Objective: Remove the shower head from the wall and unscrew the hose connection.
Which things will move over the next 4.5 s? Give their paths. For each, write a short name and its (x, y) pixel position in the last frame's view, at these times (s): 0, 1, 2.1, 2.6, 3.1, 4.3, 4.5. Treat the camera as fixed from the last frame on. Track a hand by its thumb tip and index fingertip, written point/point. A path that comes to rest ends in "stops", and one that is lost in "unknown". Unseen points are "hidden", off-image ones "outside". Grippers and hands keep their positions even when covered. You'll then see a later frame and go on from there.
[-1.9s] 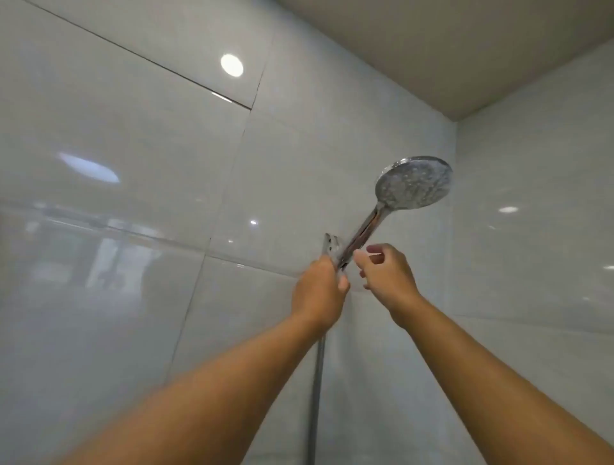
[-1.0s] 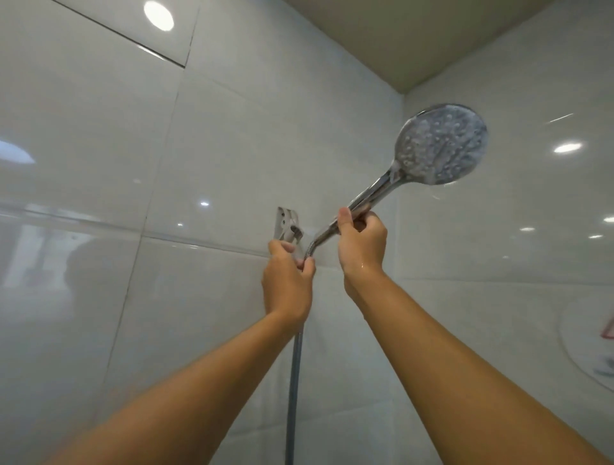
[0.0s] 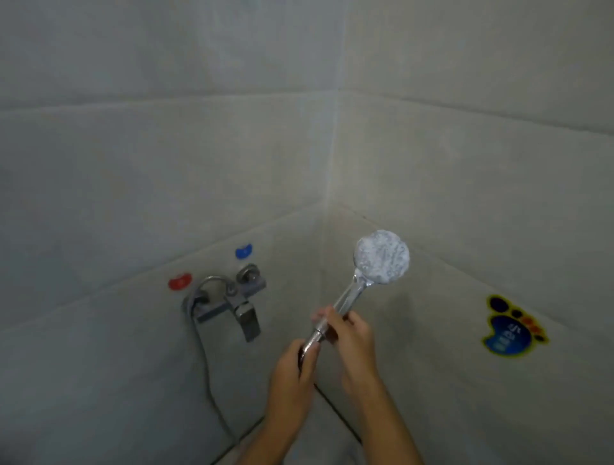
chrome shower head: (366, 276) (367, 341) (371, 343) (369, 348) stops
gray flexible shower hose: (207, 385) (219, 399) (230, 393) (222, 399) (229, 395) stops
left hand: (315, 344)/(317, 359) (334, 425)/(326, 425) (336, 427)/(328, 422) (328, 429)/(323, 423) (328, 424)/(329, 427) (334, 429)/(323, 418) (330, 421)/(328, 426)
right hand: (327, 309)/(322, 315) (339, 365)/(335, 372) (342, 365)/(337, 370) stops

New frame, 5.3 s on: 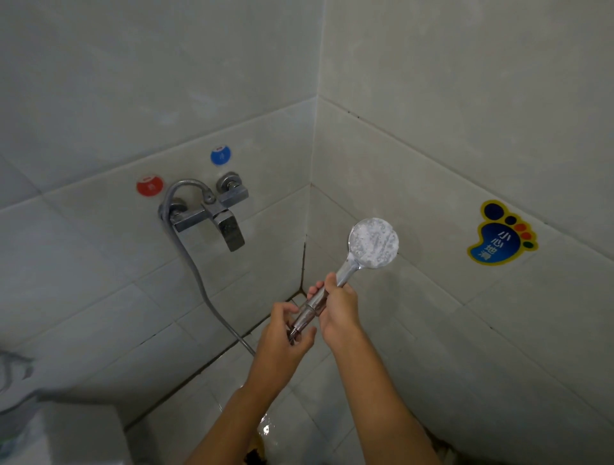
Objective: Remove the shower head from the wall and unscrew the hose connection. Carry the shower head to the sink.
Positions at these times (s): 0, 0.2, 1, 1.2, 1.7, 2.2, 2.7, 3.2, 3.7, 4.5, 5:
chrome shower head: (357, 262) (359, 260) (354, 259) (354, 258) (353, 257) (353, 257) (353, 259) (364, 274) (364, 346) (331, 402) (325, 400)
gray flexible shower hose: (205, 297) (207, 296) (205, 296) (204, 297) (203, 296) (202, 297) (202, 299) (207, 300) (212, 283) (247, 346) (246, 366)
left hand: (313, 329)/(302, 314) (310, 321)/(307, 324) (313, 321)/(305, 313) (307, 317)/(304, 320) (306, 321)/(304, 320) (305, 321)/(298, 321) (304, 320)/(300, 323) (294, 328)/(293, 334) (292, 375)/(289, 383) (296, 406)/(292, 406) (301, 418)/(297, 415)
right hand: (327, 275)/(322, 279) (328, 275)/(323, 279) (325, 272)/(321, 277) (325, 273)/(320, 277) (324, 273)/(319, 276) (323, 273)/(318, 276) (323, 274)/(319, 277) (337, 287)/(331, 292) (341, 361)/(339, 363) (325, 420)/(323, 424) (320, 416)/(318, 419)

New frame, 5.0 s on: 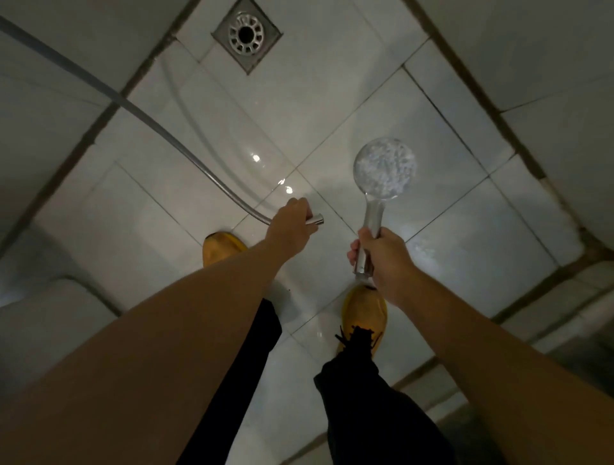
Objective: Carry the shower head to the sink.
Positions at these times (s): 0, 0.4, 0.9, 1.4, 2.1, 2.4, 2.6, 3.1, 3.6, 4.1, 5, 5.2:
chrome shower head: (377, 196) (359, 195) (373, 204) (452, 205) hidden hidden hidden hidden hidden hidden hidden hidden
gray flexible shower hose: (144, 118) (162, 120) outside stops
left hand: (315, 226)/(306, 219) (308, 218)/(303, 209) (312, 233)/(305, 228) (321, 320)/(347, 339) unknown
right hand: (360, 230)/(356, 235) (344, 219)/(341, 224) (357, 236)/(351, 242) (437, 380)/(415, 348) unknown

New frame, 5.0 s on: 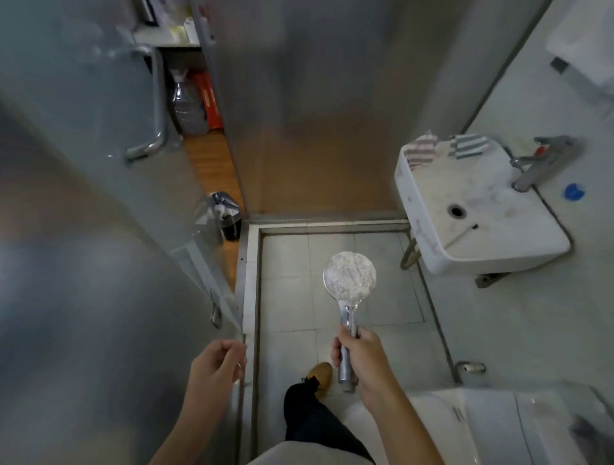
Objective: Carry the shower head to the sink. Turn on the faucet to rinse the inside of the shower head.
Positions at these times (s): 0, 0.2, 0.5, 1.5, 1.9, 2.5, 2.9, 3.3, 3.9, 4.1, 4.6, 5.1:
chrome shower head: (348, 302) (375, 254) (414, 245) (446, 177) (464, 169) (470, 169) (472, 170) stops
left hand: (240, 347)/(247, 354) (276, 285)/(281, 291) (345, 237)/(350, 244) (445, 181)/(439, 193) (460, 169)/(449, 180) (466, 170)/(457, 173) (467, 171)/(459, 173) (467, 172)/(461, 174) stops
right hand: (338, 330)/(335, 342) (362, 279)/(359, 287) (397, 266)/(393, 270) (442, 176)/(431, 177) (478, 169)/(477, 170) (562, 134)/(536, 135) (561, 137)/(547, 131) stops

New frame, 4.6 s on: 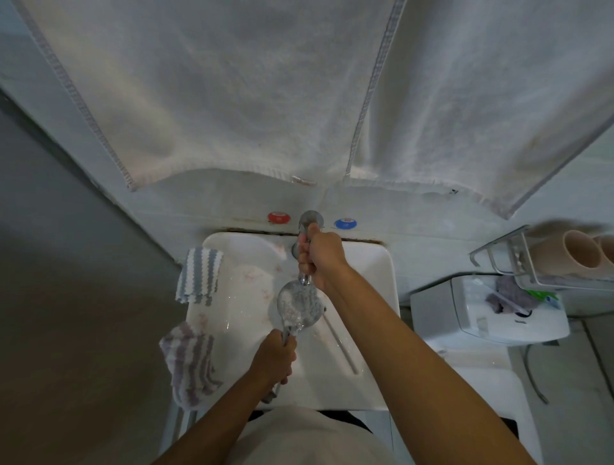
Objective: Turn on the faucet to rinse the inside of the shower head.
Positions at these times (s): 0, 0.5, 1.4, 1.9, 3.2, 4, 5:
chrome shower head: (291, 326) (292, 325) (287, 325) (290, 323) (300, 323) (303, 318) (307, 314)
white toothbrush with dark bristles: (340, 340) (340, 340) (334, 329) (339, 325) (318, 316) (327, 309) (332, 307)
left hand: (294, 333)/(293, 346) (294, 332)/(294, 344) (286, 337)/(286, 347) (288, 337)/(289, 348) (295, 334)/(291, 343) (301, 333)/(295, 337) (304, 330)/(301, 330)
right hand: (311, 227)/(301, 240) (310, 226)/(303, 239) (341, 343)/(345, 343) (352, 347)/(360, 330) (331, 320)/(332, 330) (338, 313)/(338, 321) (341, 309)/(342, 319)

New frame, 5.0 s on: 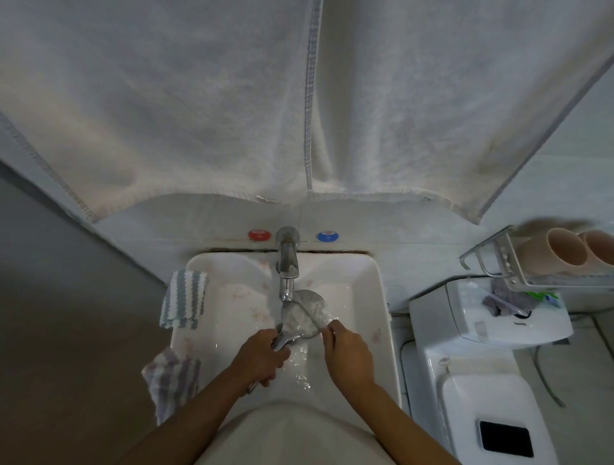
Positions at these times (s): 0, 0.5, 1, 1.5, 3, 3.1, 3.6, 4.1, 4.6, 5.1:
chrome shower head: (291, 332) (287, 324) (285, 327) (294, 317) (291, 308) (291, 307) (292, 305) (284, 320) stops
white toothbrush with dark bristles: (316, 323) (303, 330) (312, 325) (307, 329) (307, 332) (313, 328) (316, 323) (318, 325) (316, 329) (311, 332)
left hand: (288, 349)/(286, 349) (284, 344)/(279, 349) (284, 348)/(279, 352) (289, 339)/(283, 345) (292, 329)/(278, 342) (290, 331)/(278, 343) (289, 329)/(278, 339) (281, 340)/(273, 351) (278, 341)/(267, 350) (278, 339)/(265, 348)
right hand: (325, 325)/(327, 335) (314, 333)/(318, 343) (322, 329)/(324, 342) (318, 334)/(320, 344) (321, 337)/(322, 350) (327, 335)/(328, 351) (329, 326)/(331, 341) (328, 331)/(330, 344) (328, 335)/(328, 348) (323, 336)/(326, 353)

